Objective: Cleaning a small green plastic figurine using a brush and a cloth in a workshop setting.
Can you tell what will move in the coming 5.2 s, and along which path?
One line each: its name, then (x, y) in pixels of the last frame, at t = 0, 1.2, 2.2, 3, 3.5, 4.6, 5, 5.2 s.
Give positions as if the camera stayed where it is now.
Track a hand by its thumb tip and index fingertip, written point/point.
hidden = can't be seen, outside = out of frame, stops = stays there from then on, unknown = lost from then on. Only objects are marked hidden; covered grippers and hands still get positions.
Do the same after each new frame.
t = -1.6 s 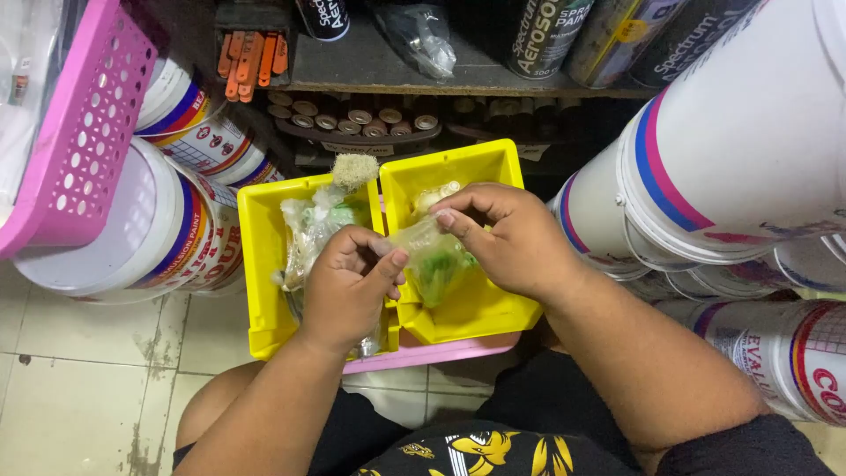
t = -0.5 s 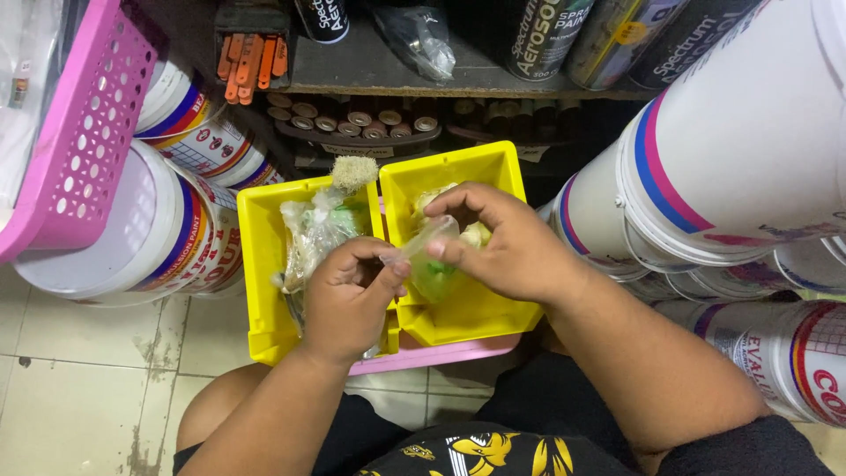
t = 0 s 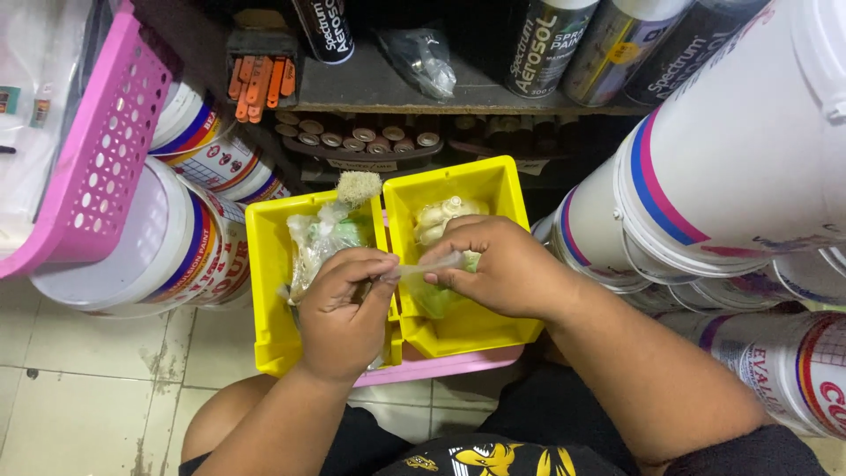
mint green plastic faucet: (438, 294) (435, 292) (432, 292) (422, 290) (422, 254) (355, 261) (336, 265) (334, 268)
clear plastic bag: (430, 275) (419, 272) (416, 256) (396, 241) (430, 191) (409, 235) (398, 248) (397, 258)
left hand: (393, 272)/(391, 266) (403, 279)/(403, 271) (417, 284)/(402, 287) (383, 271)/(386, 266) (416, 286)/(402, 244) (327, 261)/(306, 237) (303, 263)/(273, 224) (300, 268)/(272, 227)
right hand: (429, 275)/(423, 268) (429, 267)/(427, 266) (430, 258)/(434, 261) (427, 278)/(422, 253) (435, 256)/(438, 230) (465, 205)/(469, 201) (489, 226)/(454, 232) (468, 244)/(435, 242)

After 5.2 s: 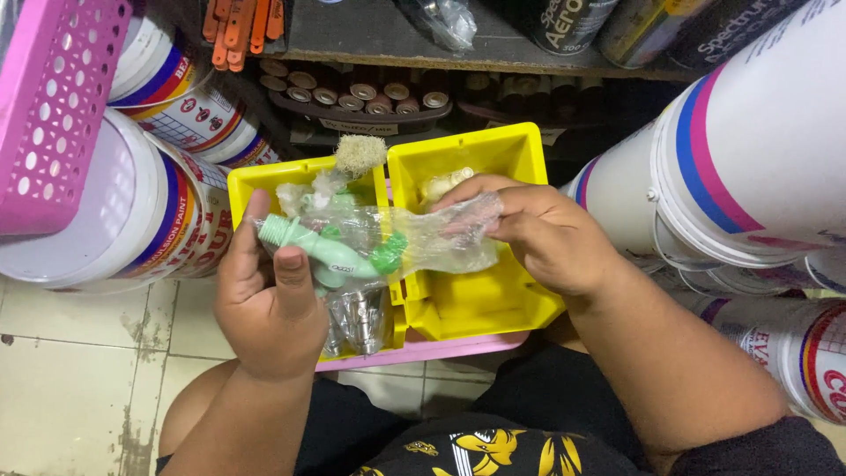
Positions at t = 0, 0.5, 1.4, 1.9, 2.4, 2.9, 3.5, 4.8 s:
mint green plastic faucet: (330, 251) (346, 253) (397, 234) (416, 224) (424, 225) (423, 246) (425, 211) (557, 184)
clear plastic bag: (403, 241) (404, 248) (431, 233) (443, 220) (444, 223) (438, 236) (385, 226) (454, 257)
green three-pronged tap handle: hidden hidden hidden hidden (397, 247) (399, 268) (339, 253) hidden
left hand: (291, 252)/(257, 200) (309, 261)/(283, 206) (378, 255)/(355, 202) (395, 271)/(386, 265) (366, 273)/(366, 252) (366, 264)/(363, 245) (262, 232)/(265, 224) (412, 259)/(408, 238)
right hand: (485, 227)/(447, 222) (448, 259)/(429, 244) (447, 250)/(444, 223) (462, 220)/(462, 204) (475, 210)/(468, 196) (465, 227)/(451, 211) (482, 212)/(464, 180) (587, 128)/(565, 122)

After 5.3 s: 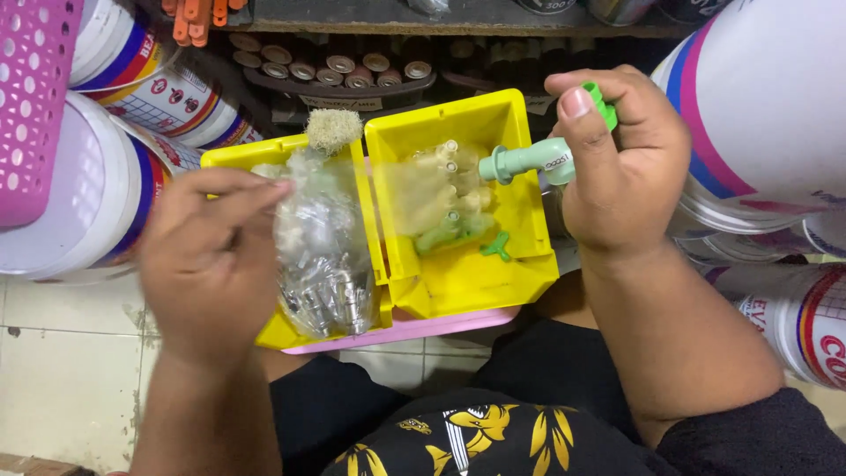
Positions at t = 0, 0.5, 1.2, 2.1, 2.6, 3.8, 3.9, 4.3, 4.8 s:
mint green plastic faucet: (545, 156) (512, 170) (452, 204) (415, 216) (300, 199) (247, 185) (255, 187) (290, 186) (335, 219)
clear plastic bag: (370, 198) (338, 213) (307, 206) (300, 223) hidden hidden hidden hidden hidden
paintbrush with red-tipped cream handle: (332, 135) (332, 135) (332, 135) (332, 135) (332, 135) (311, 123) (328, 119) (414, 160) (396, 196)
left hand: (269, 192)/(283, 182) (254, 221)/(258, 208) (282, 230)/(268, 238) (302, 220)/(282, 208) (296, 223)/(282, 200) (231, 208)/(226, 196) (239, 210)/(231, 197) (288, 226)/(265, 216) (364, 256)/(349, 243)
right hand: (574, 95)/(552, 86) (533, 112)/(516, 101) (443, 175)/(446, 156) (425, 198)/(420, 166) (385, 219)/(376, 157) (330, 168)/(339, 139) (367, 164)/(365, 147) (471, 149)/(490, 149) (440, 194)/(445, 159)

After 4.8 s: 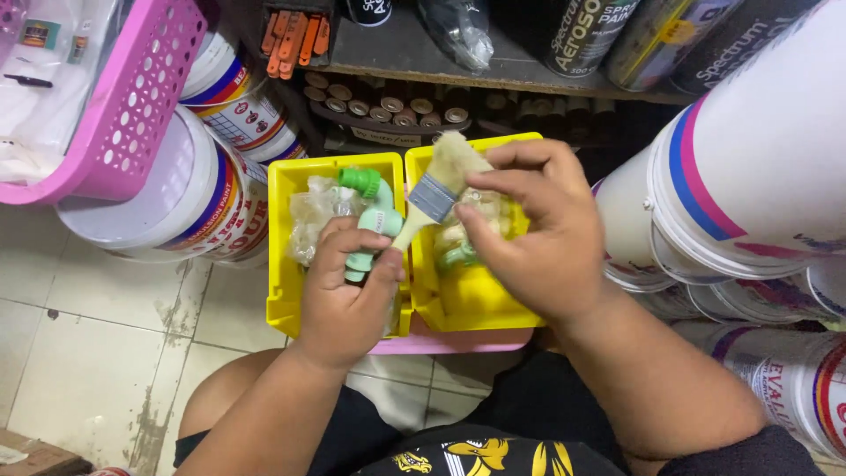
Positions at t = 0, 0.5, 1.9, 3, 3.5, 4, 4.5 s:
mint green plastic faucet: (374, 222) (381, 217) (412, 193) (411, 208) (419, 207) (404, 204) (409, 205)
paintbrush with red-tipped cream handle: (428, 205) (453, 215) (531, 215) (529, 241) (549, 219) (530, 233) (567, 210)
left hand: (393, 257)/(383, 243) (389, 252)/(395, 241) (415, 208)/(410, 182) (449, 276)/(406, 195) (439, 252)/(413, 194) (377, 225)/(413, 203) (363, 217)/(415, 209)
right hand: (464, 207)/(472, 179) (477, 207)/(461, 190) (465, 206)/(477, 180) (464, 226)/(466, 206) (479, 196)/(486, 182) (474, 204)/(480, 191) (518, 185)/(506, 178)

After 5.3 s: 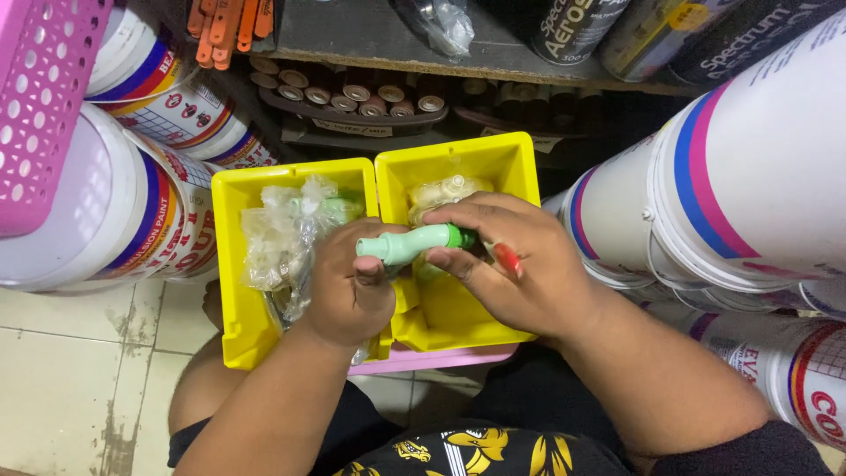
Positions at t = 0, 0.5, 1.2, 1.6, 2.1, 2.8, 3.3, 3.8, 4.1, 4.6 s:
mint green plastic faucet: (412, 243) (424, 208) (410, 204) (411, 208) (412, 208) (417, 197) stops
paintbrush with red-tipped cream handle: (500, 251) (565, 202) (550, 261) (545, 260) (536, 273) (526, 293) (533, 280) (537, 274) (534, 286) (533, 287)
left hand: (369, 270)/(409, 248) (415, 258)/(415, 224) (422, 242)/(400, 209) (420, 239)/(406, 212) (422, 243)/(403, 213) (415, 252)/(402, 217) (420, 246)/(399, 214) (421, 244)/(399, 214) (420, 246)/(398, 215) (418, 260)/(409, 223)
right hand: (428, 258)/(422, 219) (516, 191)/(485, 179) (455, 261)/(510, 227) (453, 228)/(485, 221) (452, 248)/(474, 243) (440, 287)/(456, 270) (453, 263)/(468, 255) (461, 251)/(475, 249) (457, 268)/(468, 270) (458, 270)/(462, 275)

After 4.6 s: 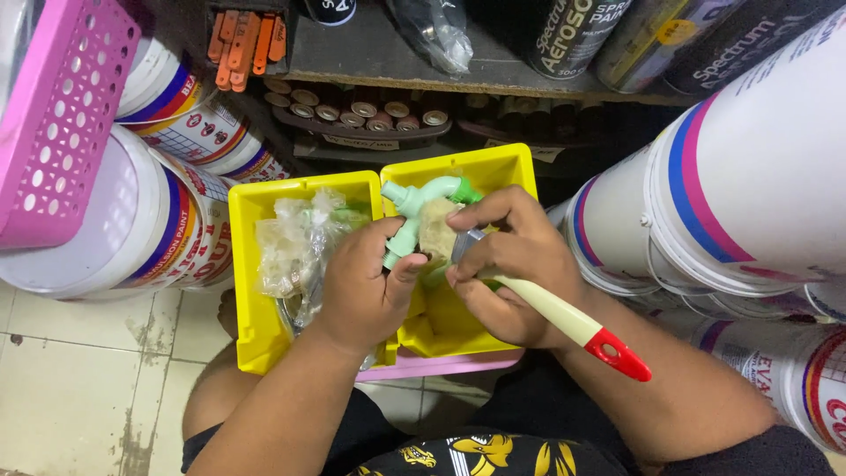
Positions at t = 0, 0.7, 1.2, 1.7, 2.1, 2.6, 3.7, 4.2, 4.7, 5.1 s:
paintbrush with red-tipped cream handle: (529, 291) (522, 307) (520, 304) (517, 296) (520, 304) (532, 270) (538, 285) (546, 272) stops
left hand: (419, 266)/(412, 232) (423, 274)/(414, 243) (422, 268)/(411, 235) (421, 271)/(414, 241) (422, 271)/(412, 242) (431, 261)/(413, 224) (412, 250)/(393, 230) (428, 247)/(408, 202) (426, 248)/(419, 202) (429, 246)/(425, 201)
right hand: (457, 275)/(461, 280) (450, 290)/(456, 296) (453, 283)/(454, 287) (455, 280)/(457, 281) (449, 290)/(452, 294) (459, 248)/(469, 257) (460, 269)/(473, 275) (467, 255)/(477, 253) (462, 252)/(476, 243) (468, 238)/(481, 231)

